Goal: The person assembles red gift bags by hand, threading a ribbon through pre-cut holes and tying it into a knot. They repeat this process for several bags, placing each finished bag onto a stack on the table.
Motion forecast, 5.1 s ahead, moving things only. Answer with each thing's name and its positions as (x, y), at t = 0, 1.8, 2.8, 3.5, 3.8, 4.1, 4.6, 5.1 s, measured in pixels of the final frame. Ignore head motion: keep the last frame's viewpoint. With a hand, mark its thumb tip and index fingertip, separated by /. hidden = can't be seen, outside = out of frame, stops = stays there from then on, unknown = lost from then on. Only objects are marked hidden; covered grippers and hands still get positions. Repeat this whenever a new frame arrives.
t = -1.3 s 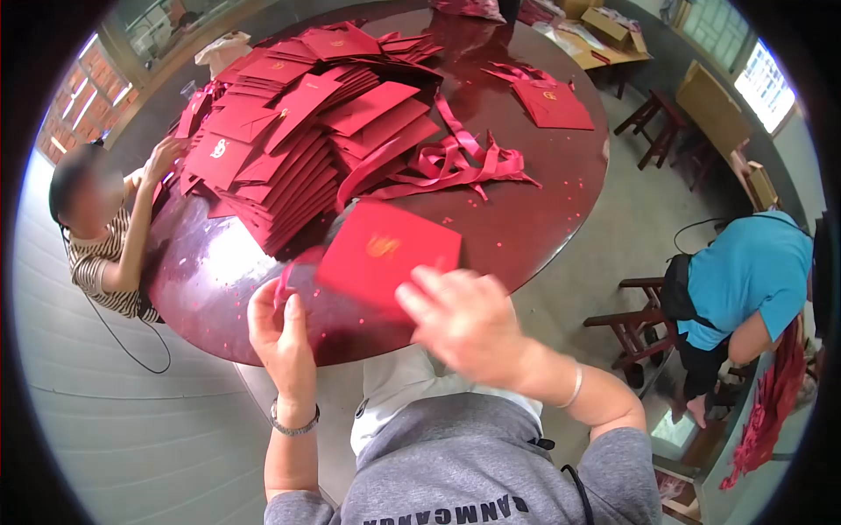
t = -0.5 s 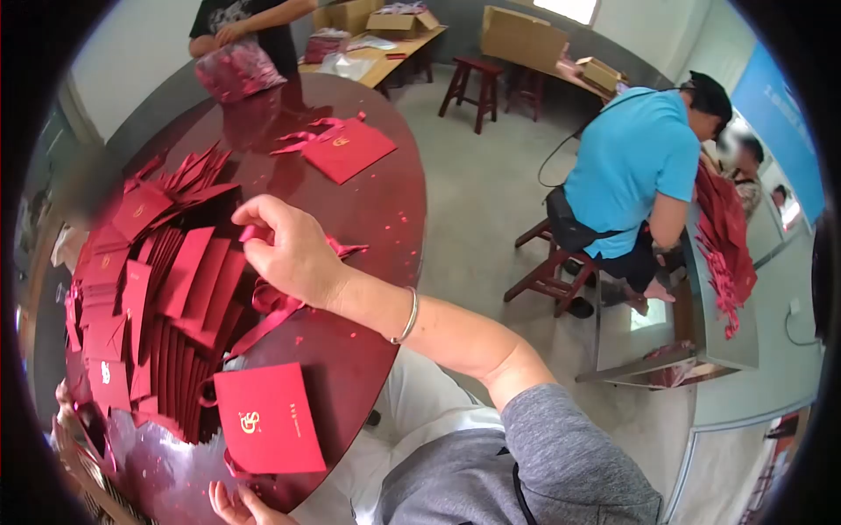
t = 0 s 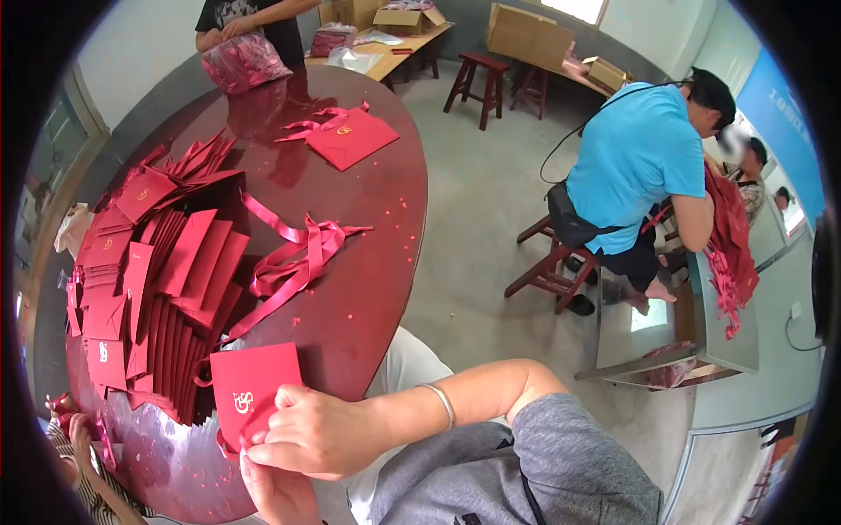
red gift bag with gold logo: (258, 391) (258, 391) (258, 391) (264, 408) (269, 411) (281, 413) (283, 418) (281, 423)
red satin ribbon: (256, 444) (358, 455) (311, 451) (261, 398) (279, 411) (279, 409) (264, 418) (265, 422)
left hand: (238, 462)/(254, 433) (259, 464)/(248, 449) (342, 454)/(339, 448) (228, 397)/(210, 388) (230, 395)/(223, 390) (237, 393)/(241, 383) stops
right hand: (286, 465)/(257, 456) (372, 456)/(370, 419) (317, 441)/(310, 430) (259, 379)/(256, 379) (245, 388)/(241, 381) (242, 382)/(239, 376) (242, 388)/(240, 386) (244, 387)/(242, 385)

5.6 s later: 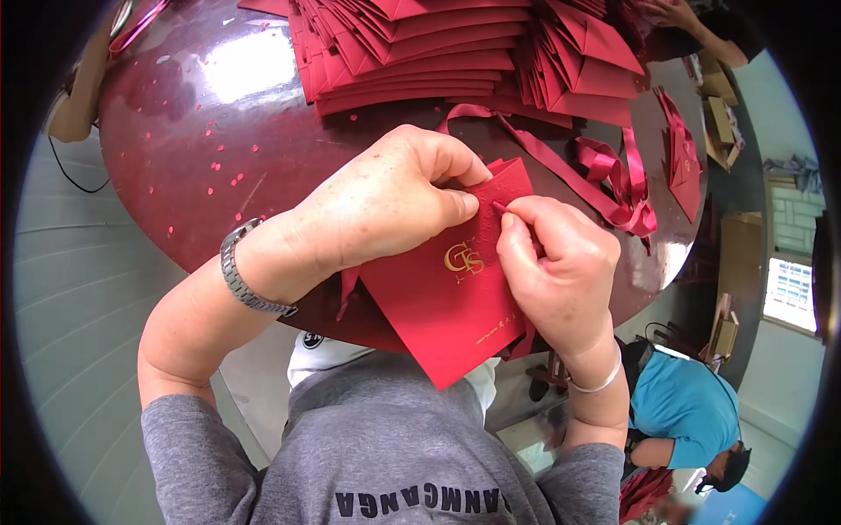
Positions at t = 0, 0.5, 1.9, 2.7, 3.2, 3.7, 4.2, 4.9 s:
red satin ribbon: (523, 322) (502, 204) (529, 288) (529, 288) (525, 300) (517, 310) (528, 294) (521, 309)
left hand: (469, 204)/(480, 192) (474, 204)/(474, 191) (461, 206)/(474, 193) (451, 205)/(480, 161) (447, 212)/(481, 170) (455, 212)/(484, 165) (454, 211)/(472, 169) (455, 216)/(479, 178)
right hand: (512, 218)/(516, 219) (510, 212)/(514, 211) (509, 208)/(505, 201) (510, 216)/(507, 207) (505, 225)/(502, 222) (503, 218)/(500, 211) (512, 205)/(508, 189) (498, 225)/(501, 218)

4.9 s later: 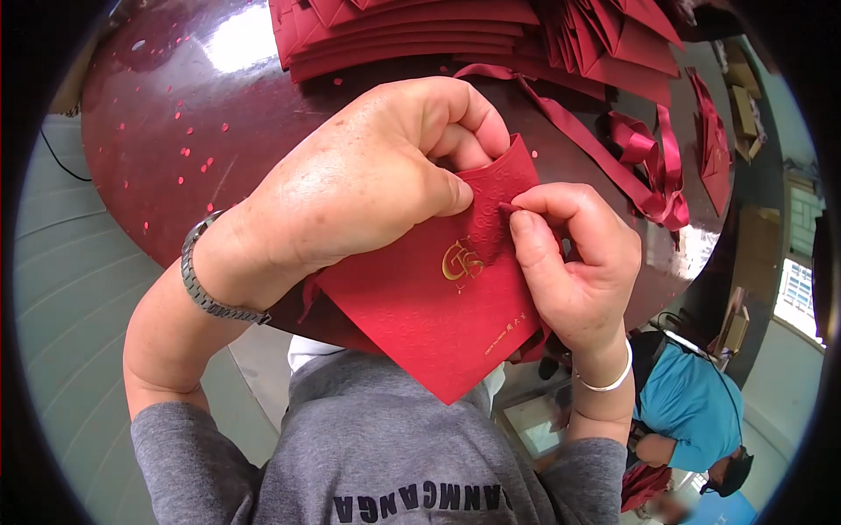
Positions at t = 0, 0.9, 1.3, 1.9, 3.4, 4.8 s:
red gift bag with gold logo: (444, 273) (448, 278) (449, 285) (470, 310) (466, 295) (486, 295)
red satin ribbon: (539, 322) (511, 194) (502, 190) (548, 287) (534, 222) (505, 186)
left hand: (462, 202)/(494, 153) (459, 193)/(481, 148) (455, 196)/(491, 147) (476, 253)/(491, 203) (490, 234)/(493, 218) (468, 212)/(488, 185)
right hand: (517, 214)/(521, 206) (515, 212)/(516, 195) (505, 222)/(519, 216) (546, 224)/(552, 219) (547, 226)/(555, 216) (514, 189)/(530, 184)

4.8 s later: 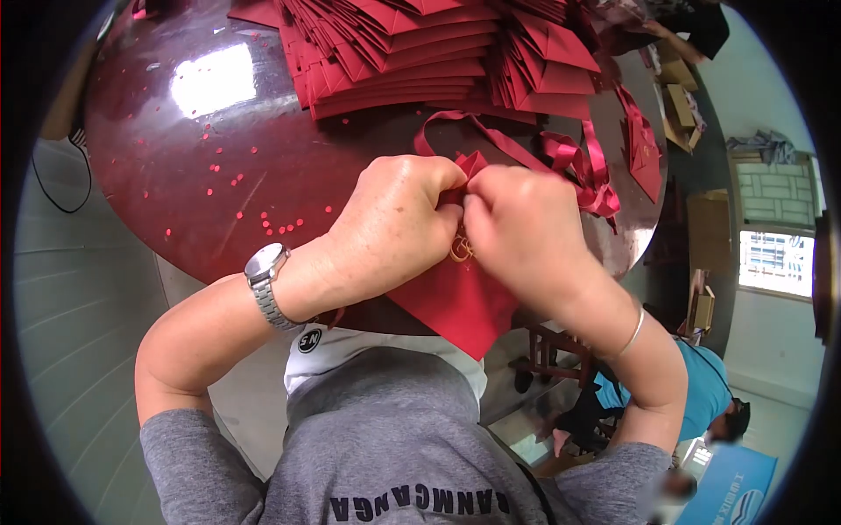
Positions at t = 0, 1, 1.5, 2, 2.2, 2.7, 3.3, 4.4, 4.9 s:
red gift bag with gold logo: (467, 269) (473, 299) (467, 294) (475, 284) (432, 247) (467, 263) (460, 237) (533, 281) (513, 248)
red satin ribbon: (467, 197) (486, 262) (472, 254) (460, 250) (460, 250) (466, 271) (568, 313) (532, 167) (542, 204)
left hand: (447, 210)/(458, 191) (453, 212)/(467, 204) (373, 170)/(395, 146) (427, 258)/(437, 233) (399, 214)/(404, 193) (473, 247)/(457, 213) (446, 192)/(444, 175) (509, 224)/(501, 213) (482, 211)/(477, 202)
right hand: (477, 190)/(487, 187) (523, 232)/(512, 209) (528, 232)/(512, 229) (514, 347)/(534, 323) (491, 346)/(494, 334) (489, 373)/(488, 359) (578, 441)/(595, 398) (542, 224)/(547, 220) (538, 236)/(551, 221)

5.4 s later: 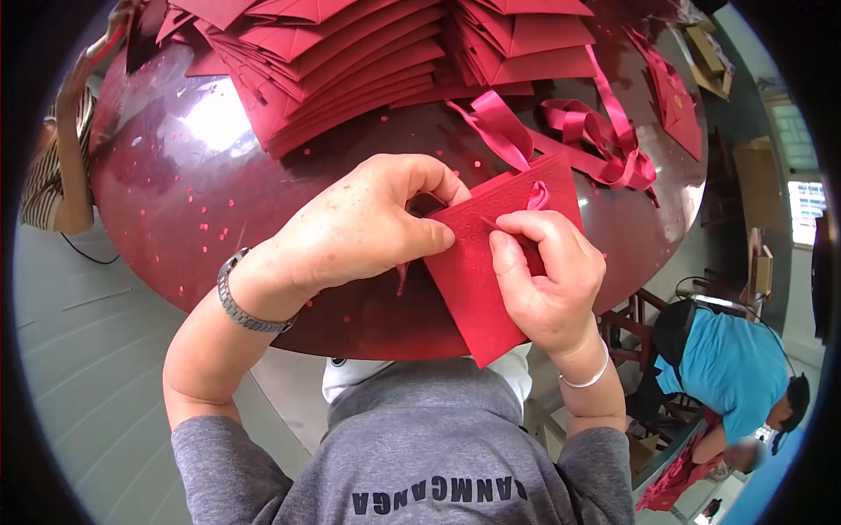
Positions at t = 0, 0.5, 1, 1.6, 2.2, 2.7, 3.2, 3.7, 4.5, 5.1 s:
red gift bag with gold logo: (499, 256) (498, 265) (493, 254) (491, 251) (498, 244) (490, 239) (510, 204) (542, 194) (513, 196) (505, 199)
red satin ribbon: (534, 199) (516, 172) (547, 190) (545, 187) (543, 179) (497, 140) (505, 129) (532, 146) (509, 225) (470, 194)
left hand: (448, 231)/(462, 216) (445, 247)/(451, 226) (441, 218)/(452, 216) (447, 219)/(447, 220) (439, 218)/(443, 201) (423, 211)/(435, 194) (424, 189)/(422, 178) (444, 177)/(455, 175) (420, 200)/(429, 193) (255, 210)/(270, 188)
right hand: (499, 235)/(505, 224) (499, 217)/(502, 209) (494, 231)/(496, 224) (489, 232)/(495, 222) (492, 226)/(494, 218) (466, 214)/(471, 211) (456, 185)/(466, 187) (494, 210)/(493, 188) (505, 279)/(579, 214) (505, 279)/(566, 206)

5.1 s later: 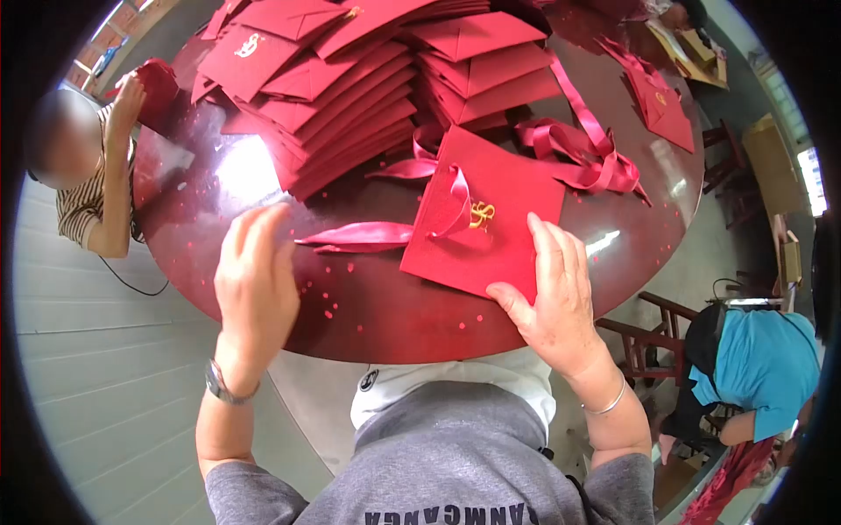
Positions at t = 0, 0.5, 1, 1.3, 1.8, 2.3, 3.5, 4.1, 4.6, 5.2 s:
red gift bag with gold logo: (484, 217) (479, 215) (489, 240) (497, 247) (495, 251) (499, 255) (744, 125) (676, 100) (679, 109) (679, 109)
red satin ribbon: (453, 217) (456, 204) (461, 229) (457, 242) (475, 233) (461, 238) (732, 37) (665, 68) stops
red gift bag with gold logo: (478, 34) (478, 34) (478, 34) (478, 34) (478, 34) (478, 34) (478, 34) (478, 34) (480, 28) (480, 210)
red satin ribbon: (583, 115) (583, 115) (583, 115) (583, 115) (583, 115) (583, 115) (583, 115) (583, 115) (570, 104) (641, 132)
left hand: (283, 236)/(293, 220) (415, 168)/(414, 160) (415, 182)/(411, 181) (415, 183)/(412, 181) (410, 185)/(411, 182) (402, 170)/(401, 170) (381, 342)/(383, 311) (413, 283)/(423, 251) (466, 53)/(470, 36) (467, 305)/(475, 270)
right hand: (496, 288)/(536, 214) (498, 292)/(494, 237) (516, 257)/(492, 218) (474, 230)/(483, 209) (499, 275)/(514, 209) (502, 286)/(506, 223) (777, 166)/(774, 145) (668, 118)/(677, 100) (552, 74)/(558, 67) (634, 119)/(629, 109)

